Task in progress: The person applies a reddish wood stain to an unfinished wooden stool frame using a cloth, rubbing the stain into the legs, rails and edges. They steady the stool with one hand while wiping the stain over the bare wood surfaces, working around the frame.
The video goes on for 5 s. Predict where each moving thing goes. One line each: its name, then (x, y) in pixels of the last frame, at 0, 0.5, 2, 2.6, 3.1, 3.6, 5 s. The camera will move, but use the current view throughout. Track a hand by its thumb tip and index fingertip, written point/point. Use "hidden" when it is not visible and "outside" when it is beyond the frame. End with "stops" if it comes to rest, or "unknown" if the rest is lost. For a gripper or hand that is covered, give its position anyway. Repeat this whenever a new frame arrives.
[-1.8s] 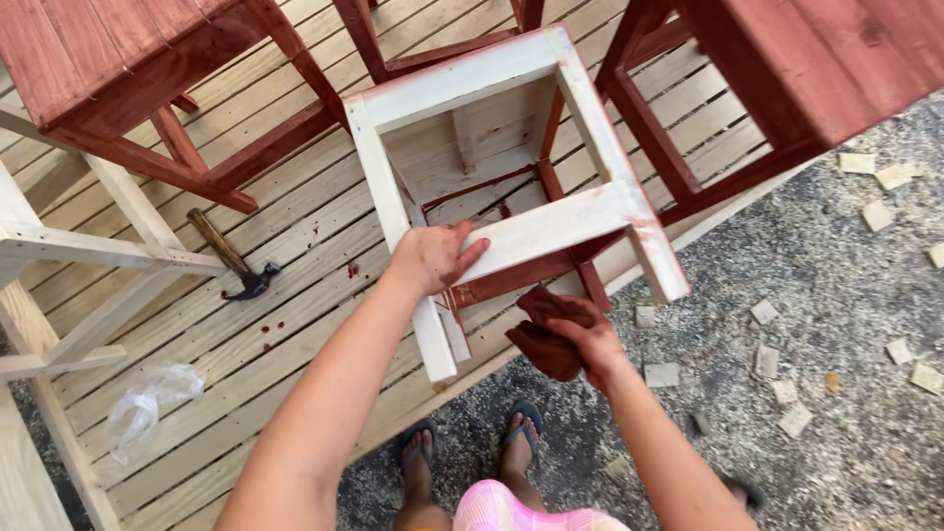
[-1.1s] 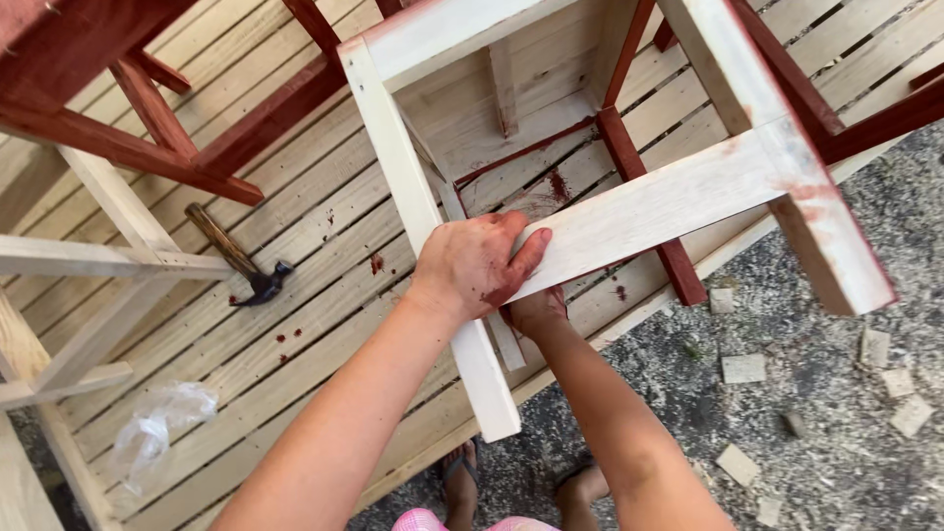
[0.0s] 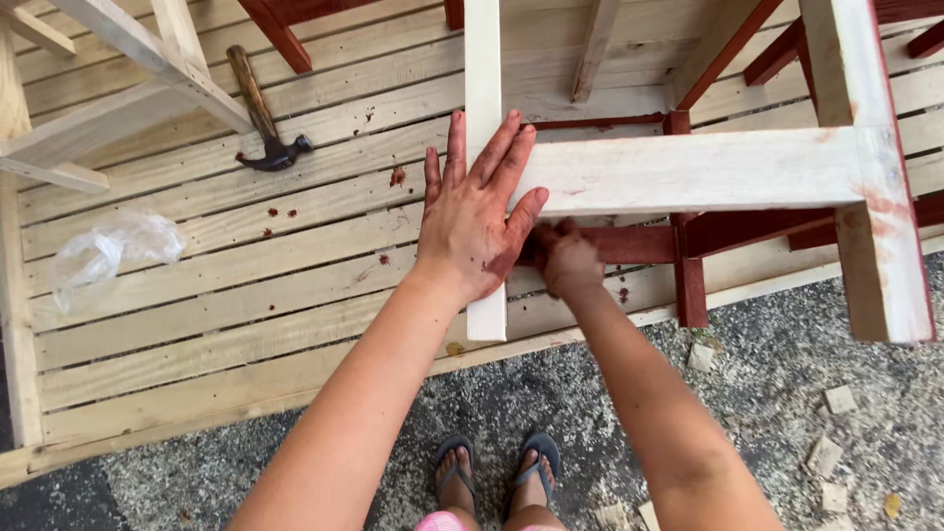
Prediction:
reddish-brown staining cloth: (546, 248) (550, 260) (546, 214) (547, 210) (545, 217) (548, 222) (639, 257)
left hand: (544, 195)/(528, 127) (534, 186)/(518, 119) (486, 237)/(470, 211) (482, 241)/(465, 218) (485, 242)/(468, 216) stops
right hand: (536, 258)/(536, 226) (501, 265)/(515, 229) (514, 237)/(495, 221) (514, 235)/(501, 212) (518, 248)/(497, 218) (515, 260)/(498, 230) (624, 241)/(669, 209)

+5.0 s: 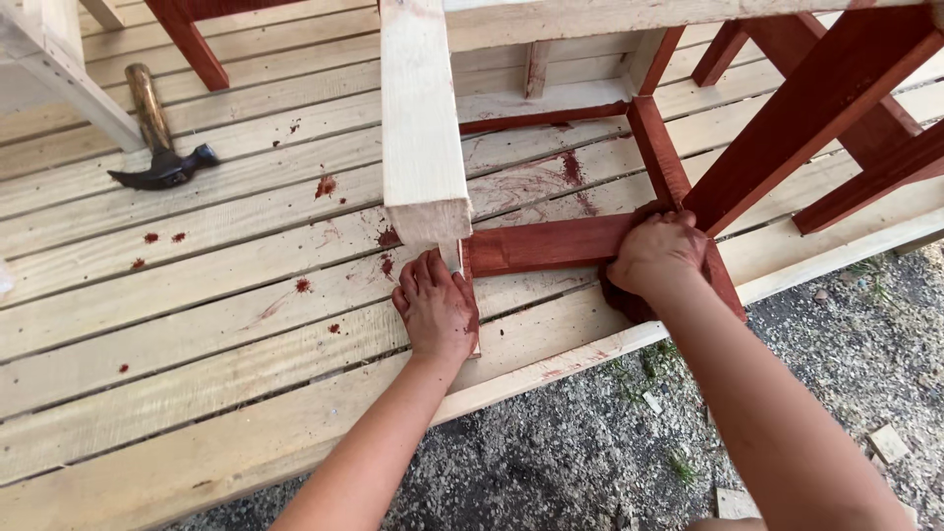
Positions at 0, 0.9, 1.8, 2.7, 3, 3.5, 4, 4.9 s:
reddish-brown staining cloth: (637, 280) (638, 278) (634, 270) (560, 256) stops
right hand: (617, 262)/(659, 222) (659, 253)/(667, 240) (653, 234)/(660, 225) (475, 276)/(472, 243) (469, 276)/(468, 239) (443, 265)/(464, 214) (443, 259)/(456, 212) (471, 242)/(463, 210)

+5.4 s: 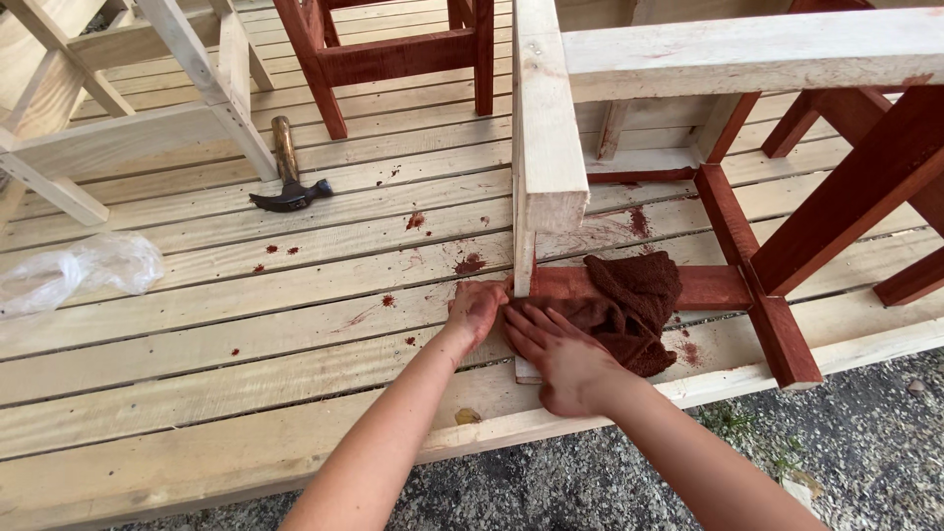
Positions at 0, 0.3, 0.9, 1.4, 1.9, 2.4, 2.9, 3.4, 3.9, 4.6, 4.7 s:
reddish-brown staining cloth: (619, 310) (615, 314) (615, 315) (614, 317) (619, 310) (612, 312) (599, 317) (604, 312) (610, 307) stops
left hand: (501, 288)/(509, 301) (501, 277)/(516, 278) (522, 288)/(520, 285) (533, 294)/(525, 282) (529, 299)/(526, 286) (546, 280)/(514, 288) (544, 281)/(508, 297) stops
right hand: (546, 386)/(503, 323) (551, 405)/(512, 336) (541, 386)/(510, 353) (546, 379)/(543, 355) (547, 313)/(542, 306) (510, 342)/(507, 308) (549, 376)/(542, 344) (525, 359)/(520, 321) (525, 339)/(516, 304) (533, 339)/(527, 309) (534, 345)/(524, 312)

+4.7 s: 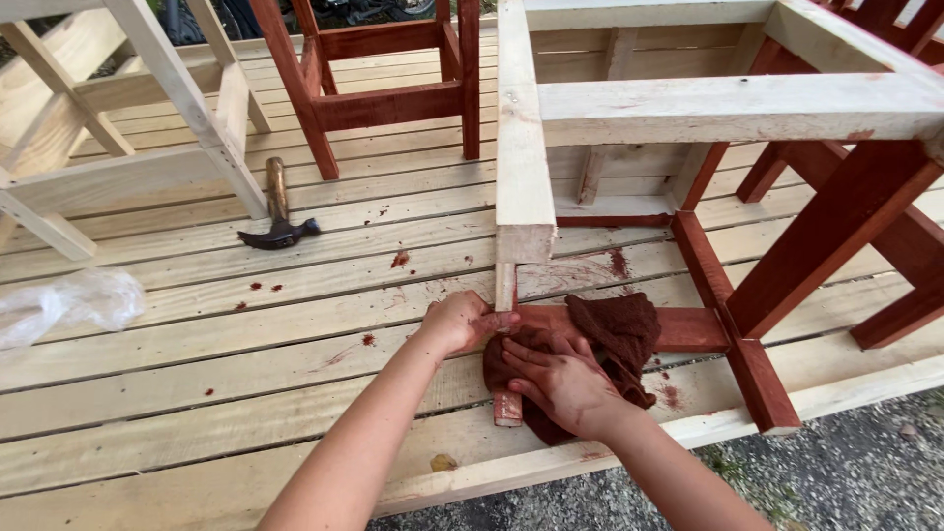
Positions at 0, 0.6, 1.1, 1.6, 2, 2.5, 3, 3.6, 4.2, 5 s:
reddish-brown staining cloth: (593, 354) (585, 368) (590, 363) (627, 292) (615, 261) (641, 292) (732, 101) (862, 161) (793, 193) (696, 112)
left hand: (522, 322)/(487, 336) (516, 325)/(477, 339) (516, 324)/(479, 338) (517, 315)/(475, 331) (507, 348)/(490, 334) (497, 252)/(509, 225) (584, 79)/(714, 154) (917, 24)/(840, 44) (644, 203)/(609, 197) (662, 226)/(627, 187)
right hand: (515, 389)/(506, 355) (524, 440)/(504, 402) (583, 345)/(570, 347) (699, 202)/(649, 202) (715, 195)/(662, 181) (758, 260)/(672, 245) outside outside/(850, 145) (769, 208)/(805, 175) (685, 98)/(690, 86)

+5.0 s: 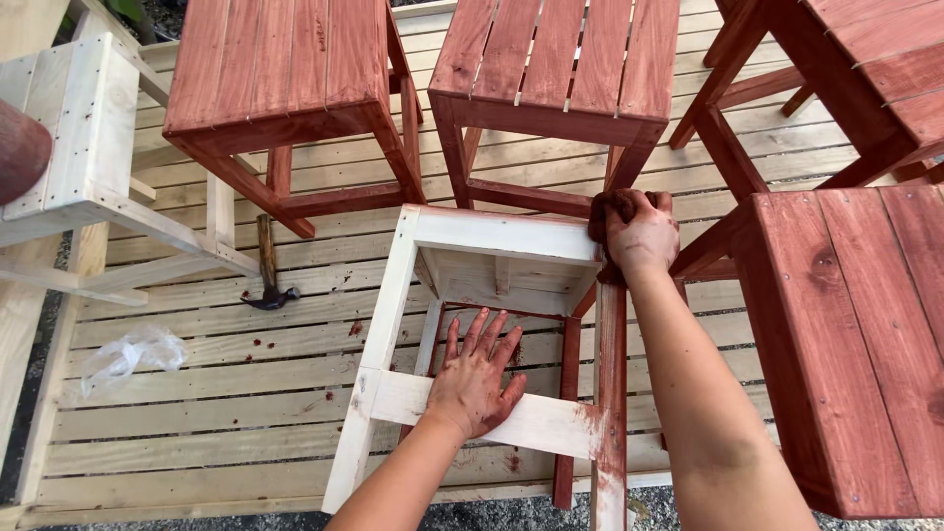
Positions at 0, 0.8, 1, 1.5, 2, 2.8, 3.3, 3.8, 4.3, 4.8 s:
reddish-brown staining cloth: (617, 224) (631, 428) (628, 434) (637, 287) (634, 276) (647, 348) (640, 312) (648, 375) (639, 233) (644, 407)
left hand: (523, 377)/(516, 325) (526, 360)/(514, 317) (530, 361)/(518, 313) (532, 378)/(522, 328) (529, 374)/(518, 324) (538, 371)/(526, 323) (530, 368)/(519, 327) (539, 374)/(528, 330) (530, 379)/(518, 341) (536, 360)/(526, 327)
right hand: (608, 211)/(619, 194) (603, 409)/(630, 394) (611, 413)/(635, 398) (620, 261)/(645, 253) (616, 257)/(629, 243) (627, 318)/(644, 314) (621, 289)/(624, 273) (624, 345)/(633, 335) (620, 225)/(624, 217) (619, 387)/(622, 369)

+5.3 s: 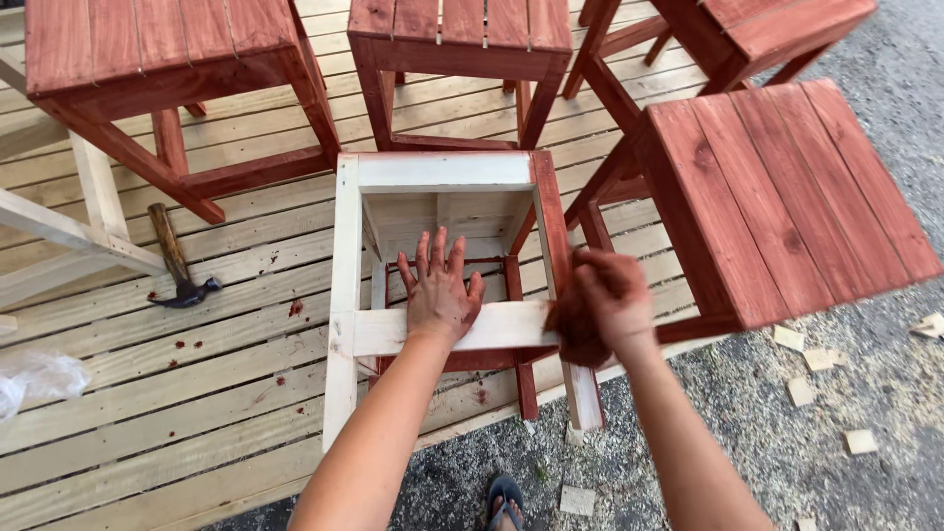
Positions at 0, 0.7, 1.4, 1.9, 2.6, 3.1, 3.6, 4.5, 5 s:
reddish-brown staining cloth: (581, 319) (538, 168) (566, 281) (595, 404) (592, 383) (597, 398) (595, 395) (580, 315) (631, 473)
left hand: (476, 277)/(457, 240) (469, 300)/(450, 267) (470, 281)/(452, 257) (476, 274)/(458, 252) (469, 277)/(453, 261) (468, 278)/(454, 261) (467, 276)/(452, 260) (469, 284)/(454, 268) (475, 280)/(462, 263)
right hand: (580, 274)/(584, 259) (526, 158)/(530, 146) (540, 269)/(554, 247) (574, 389)/(588, 366) (565, 363)/(575, 352) (564, 394)/(576, 386) (573, 397)/(570, 382) (556, 310)/(563, 296) (607, 485)/(592, 450)

